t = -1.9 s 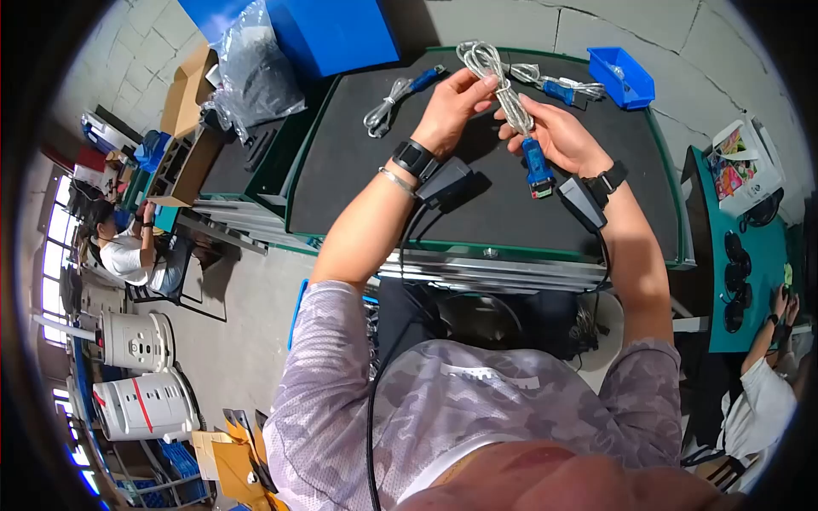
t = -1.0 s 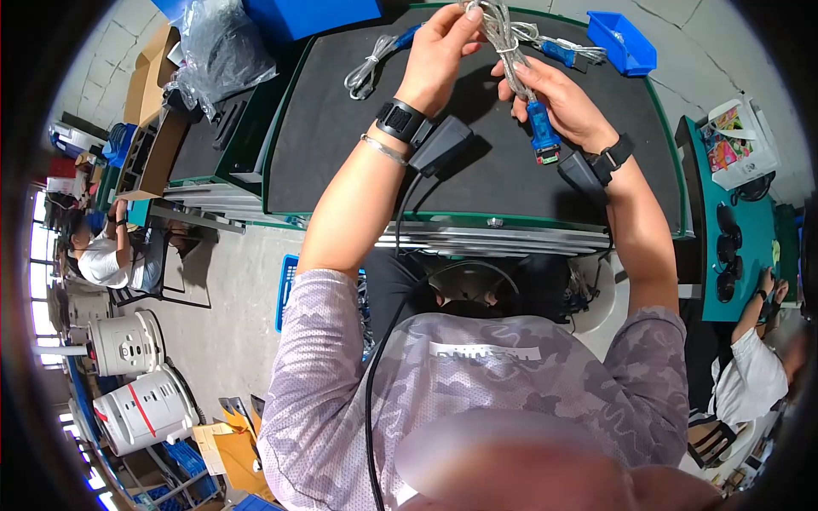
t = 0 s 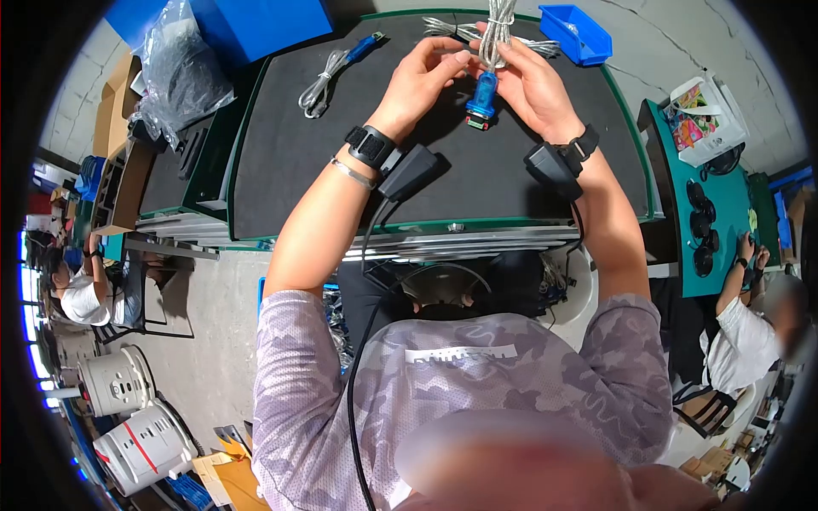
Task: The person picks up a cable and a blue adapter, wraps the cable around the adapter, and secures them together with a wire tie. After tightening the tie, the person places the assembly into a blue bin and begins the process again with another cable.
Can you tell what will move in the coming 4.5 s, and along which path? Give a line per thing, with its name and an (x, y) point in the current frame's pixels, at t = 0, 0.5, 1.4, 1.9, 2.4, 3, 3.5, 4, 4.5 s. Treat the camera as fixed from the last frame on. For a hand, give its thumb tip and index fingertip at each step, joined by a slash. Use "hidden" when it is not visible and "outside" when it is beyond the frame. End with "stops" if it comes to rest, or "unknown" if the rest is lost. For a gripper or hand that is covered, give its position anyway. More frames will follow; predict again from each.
silver coiled cable with blue adapter: (493, 41) (466, 37) (467, 42) (467, 42) (471, 42) (477, 39) (474, 44) (482, 39) (469, 46)
white wire twist tie: (497, 23) (462, 32) (465, 41) (468, 45) (472, 46) (476, 43) (478, 51) (486, 43) (474, 51)
left hand: (465, 54)/(465, 51) (467, 53)/(463, 47) (446, 40)/(460, 55) (446, 39)/(460, 55) (459, 61)/(456, 50) (455, 49)/(469, 67) (473, 72)/(468, 64) (467, 53)/(481, 73) (468, 69)/(463, 61)
right hand: (507, 41)/(482, 30) (474, 64)/(474, 22) (478, 59)/(467, 37) (473, 63)/(473, 33) (477, 60)/(475, 37) (485, 57)/(481, 34) (483, 58)/(482, 41) (495, 55)/(494, 31) (485, 61)/(486, 43)

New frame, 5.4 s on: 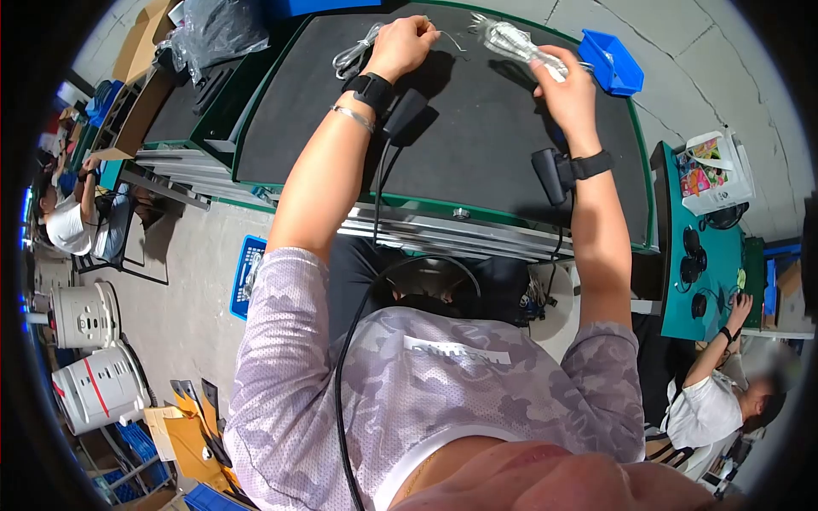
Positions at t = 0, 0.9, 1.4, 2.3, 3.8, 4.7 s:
silver coiled cable with blue adapter: (524, 50) (561, 61) (552, 63) (563, 63) (495, 101) (520, 80)
white wire twist tie: (451, 38) (444, 50) (440, 58) stops
left hand: (438, 33)/(428, 34) (478, 36)/(479, 31) (473, 24)/(473, 11) outside (460, 2)/(431, 7) (474, 16)/(486, 17)
right hand: (532, 63)/(539, 54) (576, 50)/(569, 49) (552, 51)/(539, 47) (559, 55)/(544, 46) (491, 112)/(493, 111) (523, 65)/(508, 73)

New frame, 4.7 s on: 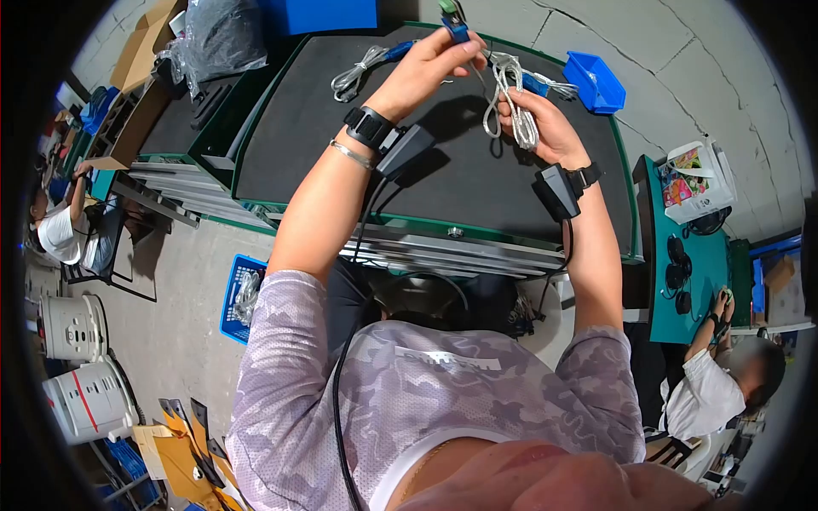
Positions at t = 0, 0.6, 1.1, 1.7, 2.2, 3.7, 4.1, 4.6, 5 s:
silver coiled cable with blue adapter: (511, 105) (519, 95) (531, 89) (511, 85) (513, 83) (499, 67) (488, 57) (486, 55) (509, 74)
left hand: (472, 46)/(482, 46) (457, 35)/(467, 30) (499, 93)/(513, 84) (515, 118)/(517, 109) (512, 125)/(507, 111) (505, 93)/(495, 103) (494, 83)/(482, 91) (491, 77)/(480, 85) (513, 99)/(507, 111)
right hand: (513, 90)/(499, 98) (524, 83)/(509, 81) (535, 77)/(516, 73) (529, 75)/(505, 68) (521, 79)/(521, 82) (537, 81)/(519, 70) (562, 77)/(543, 53) (552, 86)/(537, 76) (532, 83)/(526, 80)

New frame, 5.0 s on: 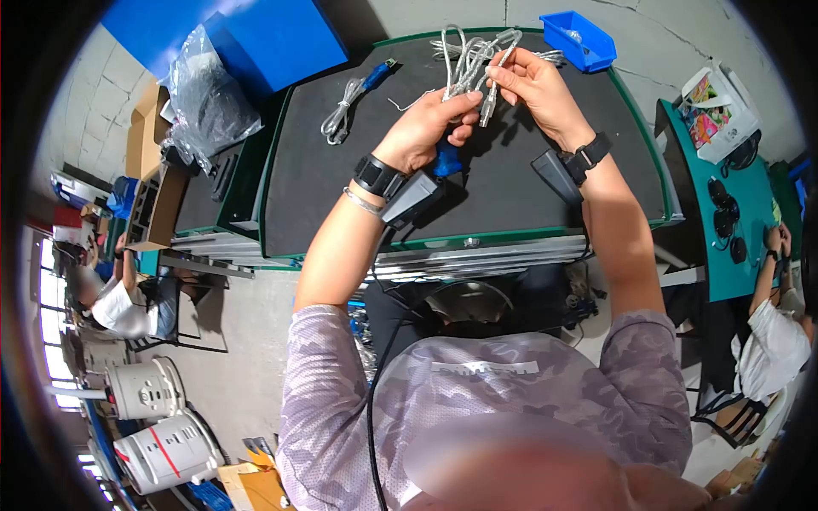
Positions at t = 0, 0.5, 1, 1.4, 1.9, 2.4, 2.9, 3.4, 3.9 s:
silver coiled cable with blue adapter: (467, 70) (478, 79) (475, 68) (472, 72) (501, 65) (518, 67) (488, 88) (485, 114) (464, 91)
left hand: (478, 94)/(479, 108) (492, 104)/(497, 110) (472, 86)/(497, 95) (499, 104)/(496, 95) (518, 141)/(513, 133) (507, 118)/(513, 120) (462, 81)/(444, 43) (457, 113)/(471, 88) (482, 103)/(482, 112)
right hand: (492, 70)/(488, 69) (499, 61)/(495, 75) (504, 60)/(473, 77) (499, 63)/(465, 64) (491, 76)/(473, 71) (539, 41)/(491, 52) (497, 63)/(461, 96) (488, 77)/(455, 126) (473, 96)/(445, 104)

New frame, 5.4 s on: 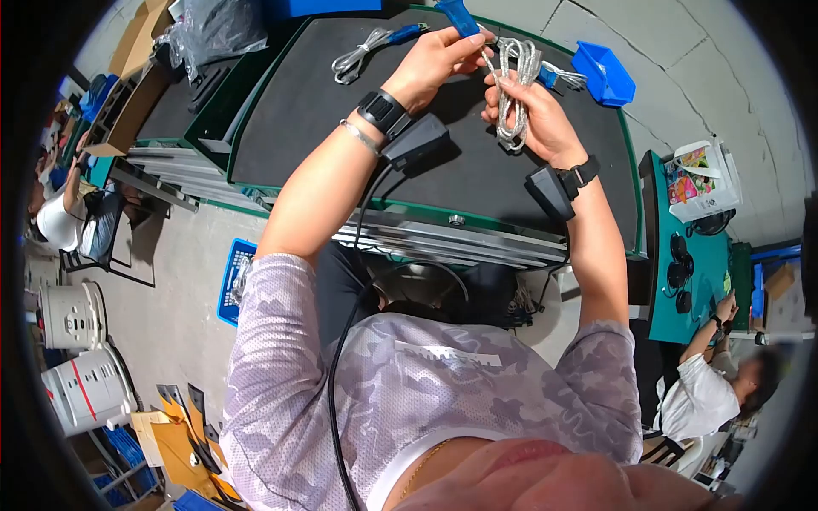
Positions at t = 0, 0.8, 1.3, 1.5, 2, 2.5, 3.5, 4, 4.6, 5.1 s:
silver coiled cable with blue adapter: (513, 89) (512, 89) (513, 87) (512, 89) (498, 100) (488, 79) (462, 86) (450, 80) (457, 81) (469, 91)
left hand: (482, 38)/(491, 40) (494, 44)/(485, 39) (488, 35)/(485, 36) (488, 37)/(484, 39) (512, 73)/(496, 52) (479, 36)/(479, 26) (481, 24)/(486, 41) (457, 4)/(462, 20) (470, 8)/(472, 25) (489, 22)/(483, 33)
right hand: (507, 78)/(488, 82) (506, 82)/(487, 88) (511, 79)/(488, 84) (512, 83)/(486, 82) (495, 94)/(475, 95) (504, 90)/(481, 94) (505, 87)/(490, 88) (525, 71)/(512, 72) (510, 78)/(502, 71) (471, 93)/(480, 82)

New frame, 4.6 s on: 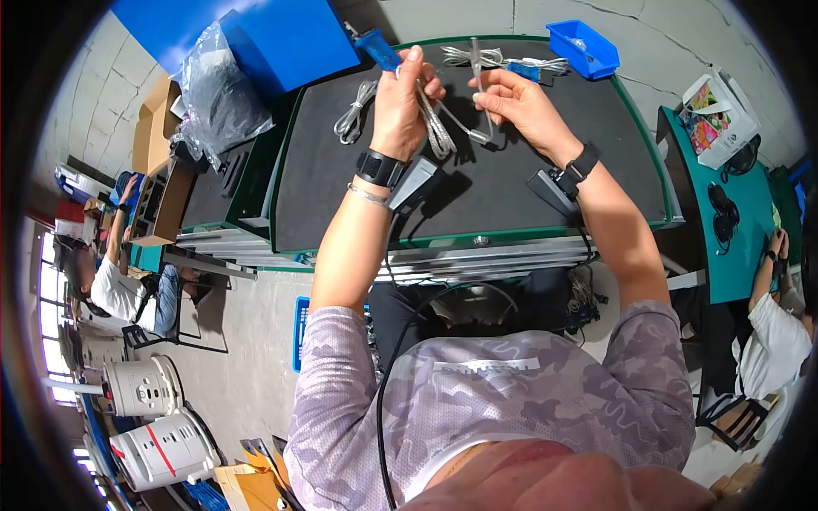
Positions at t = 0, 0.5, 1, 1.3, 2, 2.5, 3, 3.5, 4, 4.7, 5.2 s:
silver coiled cable with blue adapter: (433, 118) (449, 122) (461, 116) (469, 107) (522, 70) (512, 69) (471, 82) (465, 83) (464, 80) (472, 78) (469, 75)
white wire twist tie: hidden hidden hidden hidden (426, 105) (447, 84) (469, 109) (486, 84) (487, 76) (480, 93) (476, 91)
left hand: (415, 48)/(426, 61) (437, 54)/(438, 64) (432, 57)/(457, 68) (466, 78)/(461, 69) (421, 94)/(412, 86) (437, 94)/(430, 93) (467, 94)/(470, 102) (476, 91)/(476, 100) (473, 82)/(471, 92) (474, 94)/(477, 95) (469, 92)/(475, 92)
right hand: (478, 97)/(471, 91) (453, 122)/(459, 107) (453, 133)/(447, 138) (460, 115)/(457, 132) (524, 54)/(505, 62) (516, 64)/(494, 58) (479, 105)/(465, 83) (483, 108)/(493, 43) (478, 92)/(482, 69) (484, 93)/(476, 72) (483, 93)/(467, 95)

